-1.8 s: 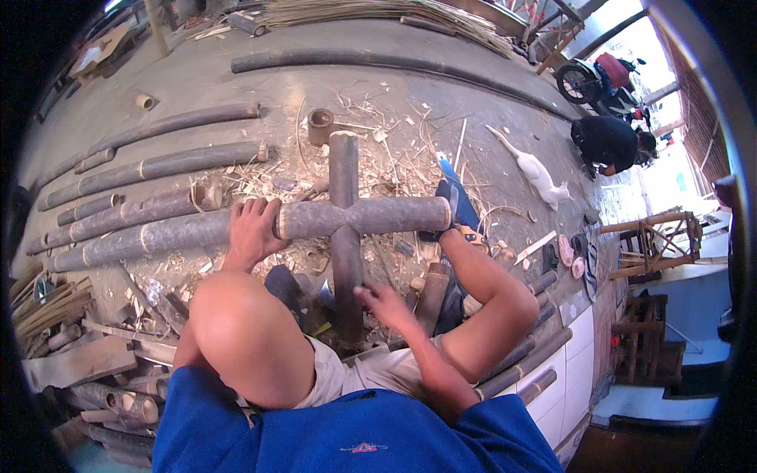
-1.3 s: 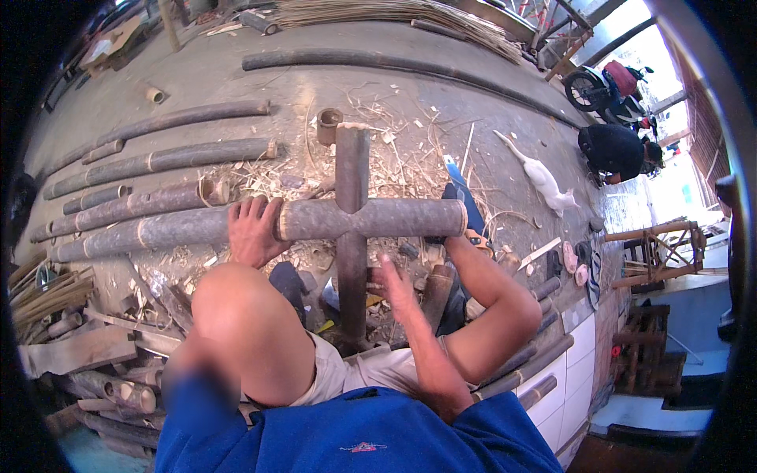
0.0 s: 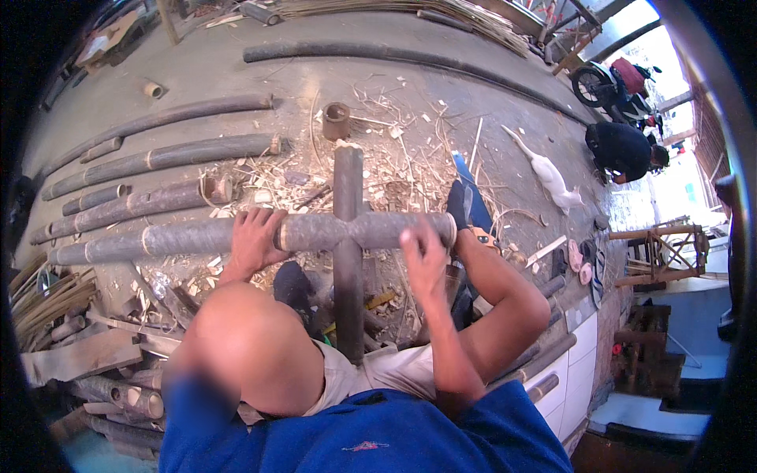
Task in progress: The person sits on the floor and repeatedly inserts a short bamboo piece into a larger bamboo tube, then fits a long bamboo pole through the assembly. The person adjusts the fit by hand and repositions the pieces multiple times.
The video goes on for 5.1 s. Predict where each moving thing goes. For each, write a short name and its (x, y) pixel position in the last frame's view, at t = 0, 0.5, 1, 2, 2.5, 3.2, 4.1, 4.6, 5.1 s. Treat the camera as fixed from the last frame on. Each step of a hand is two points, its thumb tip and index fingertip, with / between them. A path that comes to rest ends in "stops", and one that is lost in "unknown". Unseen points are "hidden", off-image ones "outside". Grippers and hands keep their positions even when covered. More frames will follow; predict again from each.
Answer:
long bamboo pole with a round hole: (248, 234) (261, 219) (264, 210) (268, 253) (251, 263) (262, 259) (253, 257) (268, 261) (258, 267)
short dark bamboo piece: (348, 248) (366, 262) (375, 161) (358, 202) (331, 236) (329, 205) (296, 195) (312, 214) (348, 192)
left hand: (286, 256)/(283, 212) (300, 239)/(296, 201) (313, 217)/(300, 182) (319, 281)/(315, 243) (322, 285)/(319, 245) (325, 284)/(316, 247) (313, 282)/(308, 243) (314, 292)/(310, 252) (326, 293)/(322, 261)
right hand: (403, 234)/(418, 217) (390, 285)/(389, 252) (383, 197)/(413, 160) (378, 274)/(405, 240) (375, 277)/(396, 246) (374, 277)/(399, 251) (375, 276)/(405, 247) (371, 283)/(396, 257) (351, 281)/(365, 246)

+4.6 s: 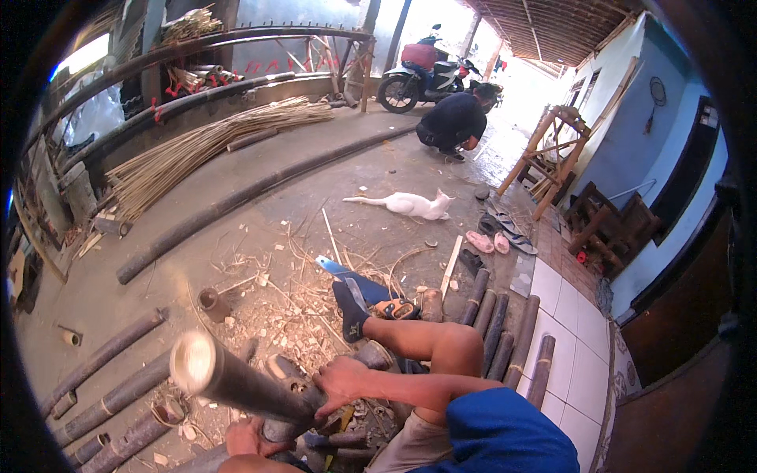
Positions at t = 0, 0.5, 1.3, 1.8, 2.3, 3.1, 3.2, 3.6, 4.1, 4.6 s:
long bamboo pole with a round hole: (237, 449) (236, 456) (222, 439) (228, 434) (229, 438) (230, 436) (230, 436) (222, 425) (230, 431) (238, 427)
short dark bamboo piece: (251, 388) (265, 351) (294, 320) (278, 294) stops
wooden-handled carving knife: (350, 454) (350, 454) (350, 454) (350, 454) (352, 448) (355, 441) (356, 440) (345, 434) (322, 414) (314, 416)
left hand: (291, 448)/(266, 421) (301, 443)/(282, 420) (290, 424)/(267, 401) (290, 424)/(265, 401) (227, 422)/(211, 403) (291, 417)/(269, 389) (289, 416)/(269, 390) (281, 403)/(260, 377) (299, 408)/(274, 382) (310, 396)/(277, 384)
right hand: (323, 415)/(329, 381) (312, 422)/(304, 387) (284, 334)/(293, 333) (313, 364)/(319, 356) (340, 446)/(341, 432) (356, 443)/(358, 440) (357, 452)/(357, 447) (347, 446)/(352, 433) (309, 406)/(310, 402) (302, 410)/(305, 409)

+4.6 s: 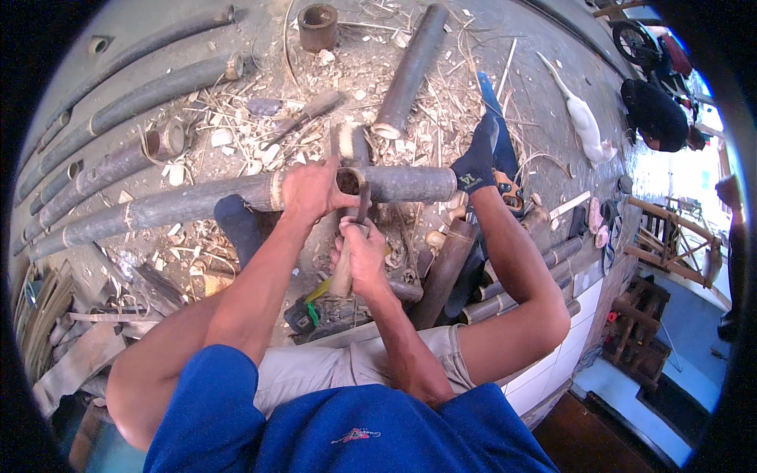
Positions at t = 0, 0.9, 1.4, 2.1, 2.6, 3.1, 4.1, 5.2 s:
wooden-handled carving knife: (351, 242) (406, 199) (428, 309) (411, 254) (354, 100) (335, 129) (396, 167) (333, 245)
left hand: (359, 208)/(330, 165) (366, 200)/(334, 172) (351, 204)/(332, 166) (374, 160)/(360, 118) (338, 69)/(372, 115) (313, 117)/(353, 136) (410, 142)/(390, 191) (349, 207)/(325, 164)
right hand: (341, 223)/(343, 221) (377, 201)/(381, 198) (418, 308)/(435, 260) (421, 258)/(420, 219) (339, 54)/(338, 63) (300, 111)/(306, 118) (422, 127)/(416, 130) (326, 225)/(331, 217)

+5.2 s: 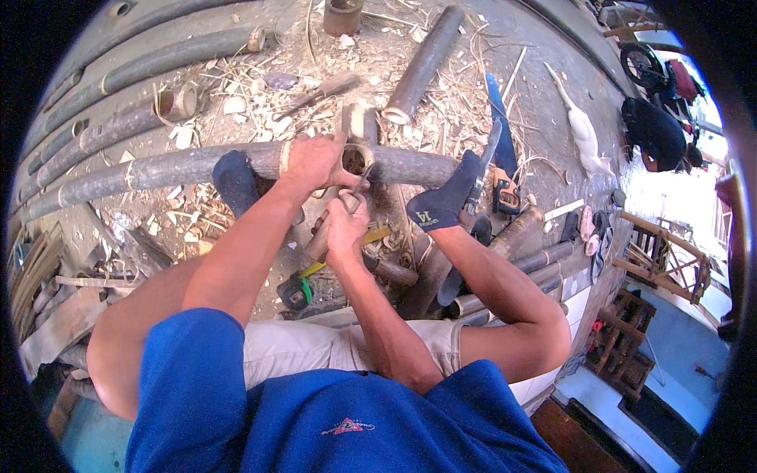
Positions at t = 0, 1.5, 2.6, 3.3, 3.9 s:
long bamboo pole with a round hole: (237, 162) (227, 160) (206, 163) (213, 161) (236, 174)
wooden-handled carving knife: (336, 218) (332, 157) (349, 258) stops
left hand: (353, 186)/(334, 143) (312, 168)/(314, 135) (273, 109)/(255, 100) (162, 173)/(161, 182) (167, 166)/(185, 160)
right hand: (329, 200)/(335, 193) (342, 123)/(326, 129) (344, 232)/(354, 208) (389, 180)/(395, 140) (385, 199)/(396, 157)

